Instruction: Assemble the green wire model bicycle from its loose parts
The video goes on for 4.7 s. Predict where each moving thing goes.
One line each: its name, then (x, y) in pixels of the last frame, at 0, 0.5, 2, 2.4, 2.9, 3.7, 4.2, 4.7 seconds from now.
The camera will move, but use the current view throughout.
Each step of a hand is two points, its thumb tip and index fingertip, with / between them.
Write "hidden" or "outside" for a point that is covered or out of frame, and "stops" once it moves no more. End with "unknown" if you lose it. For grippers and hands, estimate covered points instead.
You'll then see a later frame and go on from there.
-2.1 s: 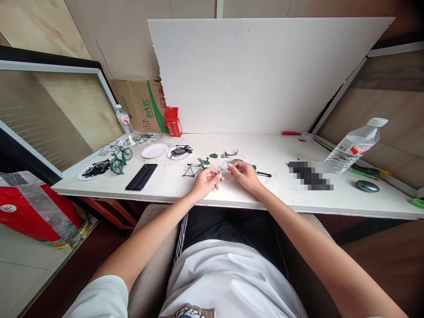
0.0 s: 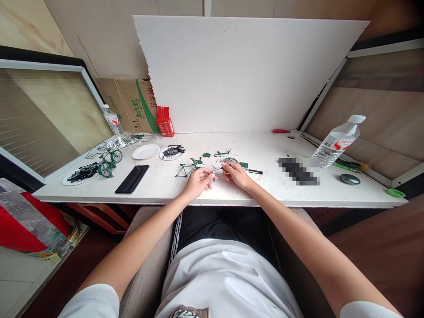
right hand: (223, 162)/(226, 175) (223, 164)/(227, 175) (224, 165)/(228, 174) (222, 163)/(226, 176) (222, 165)/(225, 171) (221, 165)/(226, 176) (220, 166)/(219, 177) (217, 179)/(228, 173)

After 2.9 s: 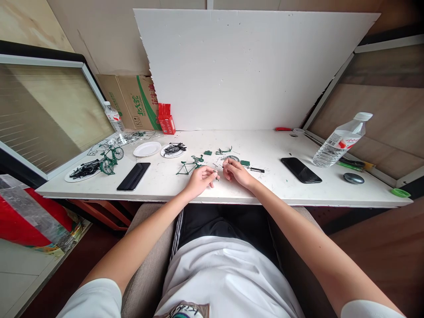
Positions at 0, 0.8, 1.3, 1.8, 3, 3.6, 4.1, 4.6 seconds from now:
green model bicycle frame with front wheel: (191, 166) (191, 166) (191, 166) (191, 166) hidden (197, 162) (210, 158) (211, 158)
small crank piece with thin metal axle: (219, 171) (218, 171) (218, 171) (217, 173) (216, 174) (217, 172) (217, 163) (218, 165)
right hand: (224, 163)/(227, 169) (223, 163)/(227, 174) (221, 164)/(221, 175) (218, 177)/(229, 171) (217, 176)/(230, 172) (218, 174)/(231, 171) (220, 163)/(234, 164) (220, 163)/(233, 165)

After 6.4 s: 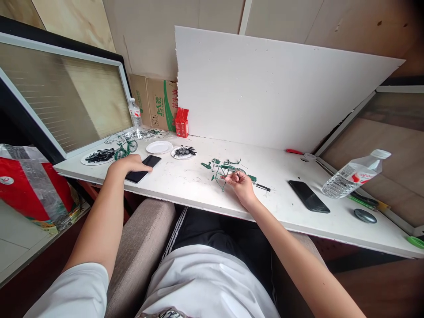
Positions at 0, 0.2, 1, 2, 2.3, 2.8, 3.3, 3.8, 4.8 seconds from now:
green model bicycle frame with front wheel: (221, 170) (219, 171) (219, 172) (220, 172) (221, 172) (220, 171) (214, 165) stops
right hand: (225, 178)/(238, 181) (225, 178)/(237, 181) (224, 178)/(237, 182) (224, 179)/(235, 183) (224, 178)/(236, 184) (224, 179)/(235, 186) (222, 180)/(236, 186) (221, 181)/(235, 187) (218, 183)/(231, 190)

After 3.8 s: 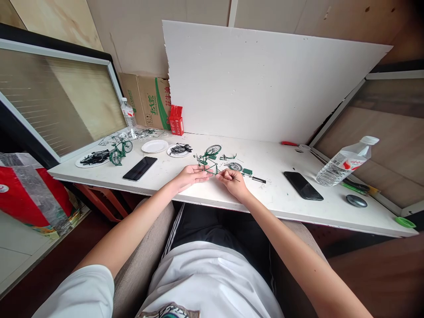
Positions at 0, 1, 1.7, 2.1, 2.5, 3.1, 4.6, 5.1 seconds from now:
right hand: (217, 176)/(232, 180) (215, 178)/(228, 184) (227, 178)/(236, 178) (229, 174)/(236, 176) (234, 168)/(239, 173) (234, 163)/(233, 175) (215, 175)/(213, 175) (216, 175)/(213, 174)

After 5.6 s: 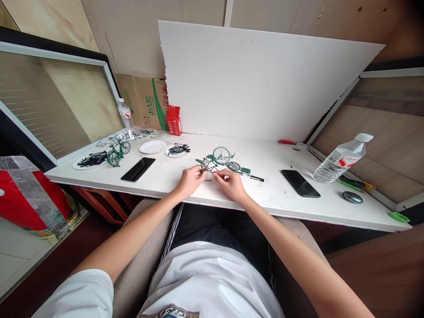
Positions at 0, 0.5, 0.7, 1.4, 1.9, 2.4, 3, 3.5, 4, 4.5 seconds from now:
right hand: (214, 174)/(211, 174) (213, 174)/(211, 176) (212, 175)/(211, 176) (213, 174)/(212, 175) (213, 176)/(211, 175) (213, 176)/(211, 176) (214, 176)/(211, 175) (214, 177)/(210, 175) (213, 177)/(211, 176) (212, 177)/(217, 186)

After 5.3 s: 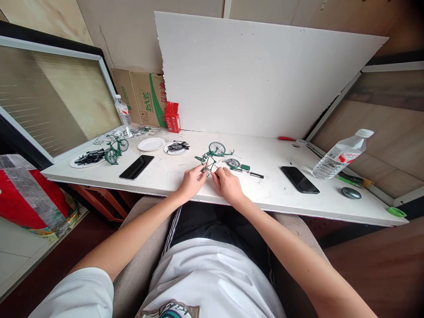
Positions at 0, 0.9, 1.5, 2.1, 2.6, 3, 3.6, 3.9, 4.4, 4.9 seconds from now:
green model bicycle frame with front wheel: (211, 158) (211, 157) (212, 156) (212, 155) (213, 152) (214, 152) stops
left hand: (209, 173)/(210, 166) (209, 173)/(210, 166) (209, 173)/(210, 165) (211, 173)/(212, 164) (210, 171)/(211, 162) (211, 170)/(212, 162) stops
right hand: (212, 174)/(215, 179) (212, 174)/(214, 177) (214, 170)/(214, 182) (216, 174)/(217, 177) (218, 164)/(214, 180) (217, 169)/(217, 174) (221, 171)/(215, 169) (225, 170)/(215, 165) (226, 172)/(214, 163) (218, 169)/(213, 170)

